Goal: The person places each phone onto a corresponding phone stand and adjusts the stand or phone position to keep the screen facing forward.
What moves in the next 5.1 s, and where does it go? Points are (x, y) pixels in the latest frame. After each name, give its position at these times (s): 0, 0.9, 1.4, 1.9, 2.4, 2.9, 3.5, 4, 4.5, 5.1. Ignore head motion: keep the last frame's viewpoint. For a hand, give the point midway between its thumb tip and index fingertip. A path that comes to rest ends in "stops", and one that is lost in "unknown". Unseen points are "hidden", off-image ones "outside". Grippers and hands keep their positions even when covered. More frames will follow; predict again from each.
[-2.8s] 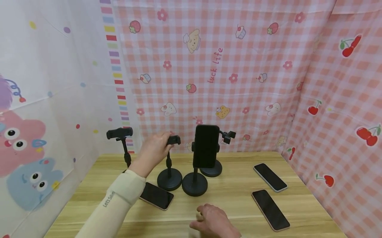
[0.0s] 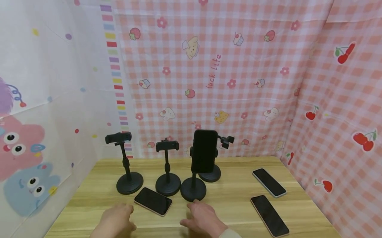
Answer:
pink-edged smartphone with black screen: (153, 201) (153, 201) (153, 201) (153, 201) (152, 202) (153, 202) (153, 206) (153, 208) (154, 211) (156, 211)
right hand: (184, 210) (167, 201) (163, 200) (161, 202) (161, 205) (162, 205) (163, 207) (164, 210) (164, 215) (168, 215)

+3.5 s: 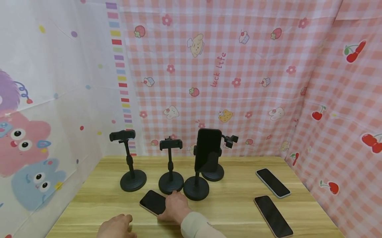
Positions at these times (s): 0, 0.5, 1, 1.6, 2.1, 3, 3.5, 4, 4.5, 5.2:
pink-edged smartphone with black screen: (156, 204) (157, 206) (157, 209) (160, 209) (164, 201) (168, 195) (169, 189) (171, 186) (172, 183) (175, 178)
left hand: (137, 226) (138, 226) (139, 225) (143, 225) (142, 226) (142, 222) (143, 216) (145, 200) (146, 187) (155, 160)
right hand: (166, 205) (167, 208) (167, 213) (170, 214) (173, 207) (174, 200) (174, 194) (175, 191) (176, 188) (177, 185)

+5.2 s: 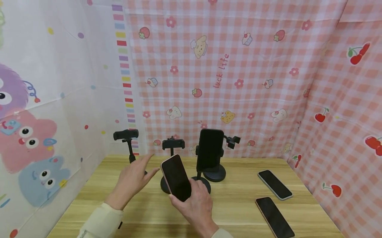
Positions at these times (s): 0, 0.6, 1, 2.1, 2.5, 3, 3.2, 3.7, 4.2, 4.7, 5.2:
pink-edged smartphone with black screen: (177, 178) (177, 174) (177, 172) (175, 165) (174, 163) (172, 156) (172, 154) (172, 150) stops
black phone stand with round base: (172, 152) (172, 152) (172, 152) (162, 183) (162, 186) (159, 187) (158, 188) (158, 186) (156, 187) (153, 187) (152, 186)
left hand: (157, 159) (162, 149) (166, 144) (168, 146) (168, 147) (167, 151) (167, 151) (166, 153) stops
right hand: (179, 184) (178, 181) (177, 179) (175, 173) (172, 171) (170, 165) (170, 162) (169, 157) stops

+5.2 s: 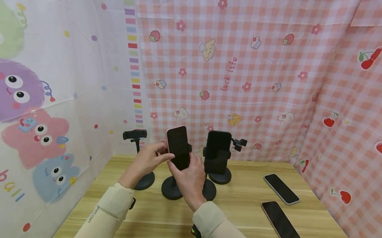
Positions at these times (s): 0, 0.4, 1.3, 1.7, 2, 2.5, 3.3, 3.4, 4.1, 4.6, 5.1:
black phone stand with round base: (171, 183) (171, 183) (170, 183) (170, 181) (169, 182) (171, 181) (173, 178) (174, 177) (176, 174) stops
left hand: (172, 154) (171, 149) (171, 147) (171, 148) (170, 145) stops
right hand: (177, 156) (177, 154) (177, 155) (176, 156) (175, 157) (175, 157) (182, 146) (183, 145) (182, 143) stops

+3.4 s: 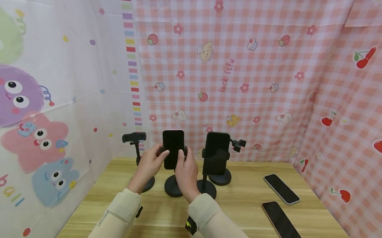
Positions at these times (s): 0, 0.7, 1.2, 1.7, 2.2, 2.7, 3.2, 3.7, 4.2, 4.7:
left hand: (169, 148) (167, 146) (167, 147) (166, 147) (167, 148) (168, 147) (168, 147) (167, 155) (169, 169) (175, 187)
right hand: (182, 146) (181, 144) (181, 142) (181, 143) (181, 143) (181, 146) (181, 145) (180, 156) (181, 175) (195, 196)

